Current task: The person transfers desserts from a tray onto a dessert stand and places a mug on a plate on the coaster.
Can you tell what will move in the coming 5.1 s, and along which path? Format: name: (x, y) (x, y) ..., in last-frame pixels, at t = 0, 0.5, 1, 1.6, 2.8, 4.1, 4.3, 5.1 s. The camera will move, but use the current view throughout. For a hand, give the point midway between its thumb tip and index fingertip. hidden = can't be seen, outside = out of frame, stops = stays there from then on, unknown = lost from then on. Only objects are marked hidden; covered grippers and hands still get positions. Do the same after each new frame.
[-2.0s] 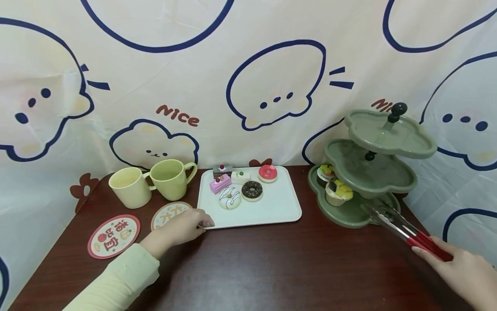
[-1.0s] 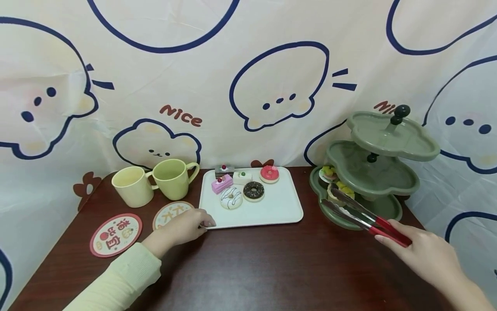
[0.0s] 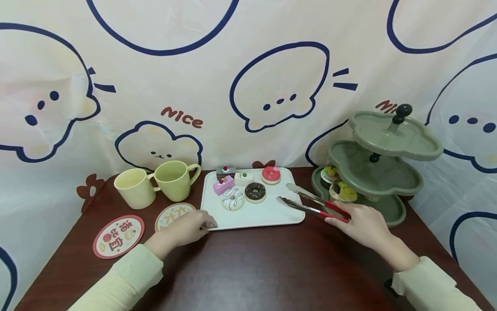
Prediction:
metal tongs with red handles: (315, 205) (299, 201) (291, 201) (281, 197) (288, 196) (326, 170) (337, 166) (368, 164)
chocolate sprinkle donut: (255, 192) (255, 192) (255, 192) (255, 192) (260, 187) (295, 154) (305, 149) (335, 144)
right hand: (326, 211) (311, 208) (300, 206) (292, 203) (302, 201) (340, 178) (350, 174) (381, 173)

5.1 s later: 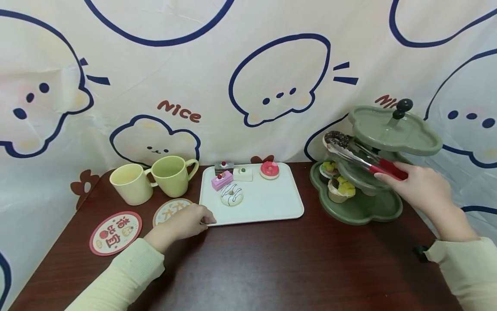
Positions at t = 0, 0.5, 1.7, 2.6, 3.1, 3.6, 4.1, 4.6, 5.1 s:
metal tongs with red handles: (367, 160) (372, 160) (369, 160) (358, 156) (329, 164) (300, 178) (283, 192) (273, 197) (262, 200)
right hand: (381, 168) (388, 170) (387, 172) (371, 169) (339, 173) (311, 185) (294, 198) (284, 203) (271, 206)

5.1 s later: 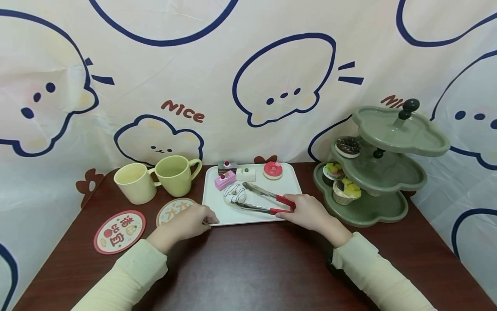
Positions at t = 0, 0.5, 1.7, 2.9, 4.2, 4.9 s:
metal tongs with red handles: (265, 200) (259, 200) (263, 200) (286, 192) (333, 177) (363, 178)
white donut with chocolate drizzle: (235, 194) (235, 194) (236, 195) (258, 183) (299, 163) (325, 162)
right hand: (274, 206) (270, 205) (274, 203) (299, 196) (345, 183) (379, 186)

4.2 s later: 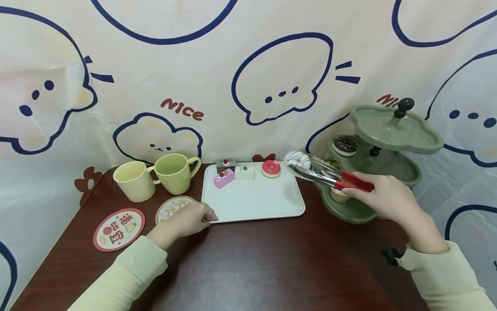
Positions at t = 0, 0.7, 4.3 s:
metal tongs with red handles: (330, 175) (360, 176) (421, 173)
white donut with chocolate drizzle: (297, 161) (323, 160) (392, 157)
right hand: (342, 181) (375, 183) (441, 181)

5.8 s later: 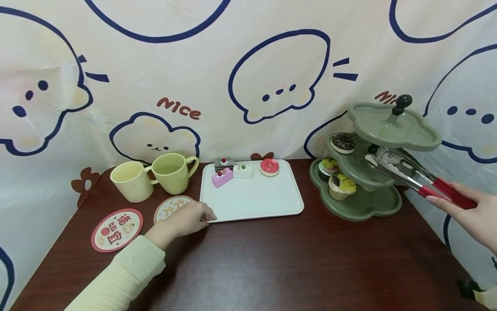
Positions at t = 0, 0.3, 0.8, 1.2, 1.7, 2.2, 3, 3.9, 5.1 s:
metal tongs with red handles: (419, 180) (408, 177) (382, 178) (358, 178) (320, 180) (300, 181) (290, 178) (286, 178) (290, 179)
right hand: (442, 189) (430, 189) (400, 190) (372, 186) (331, 188) (313, 192) (303, 189) stops

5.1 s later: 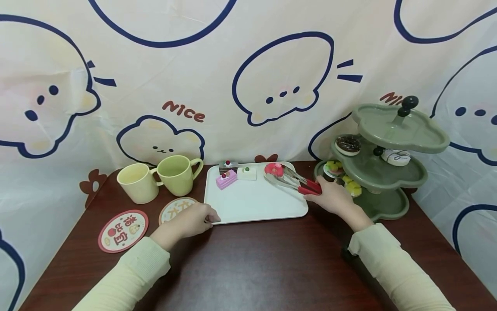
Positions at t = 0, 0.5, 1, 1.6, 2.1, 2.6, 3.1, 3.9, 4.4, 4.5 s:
metal tongs with red handles: (294, 181) (297, 185) (306, 185) (316, 181) (332, 177) (357, 175) (381, 176) (404, 181) stops
pink frosted donut: (274, 170) (276, 174) (281, 173) (287, 166) (299, 161) (321, 156) (342, 155) (364, 159) stops
right hand: (306, 189) (309, 194) (316, 193) (328, 192) (344, 191) (370, 188) (398, 192) (424, 197) stops

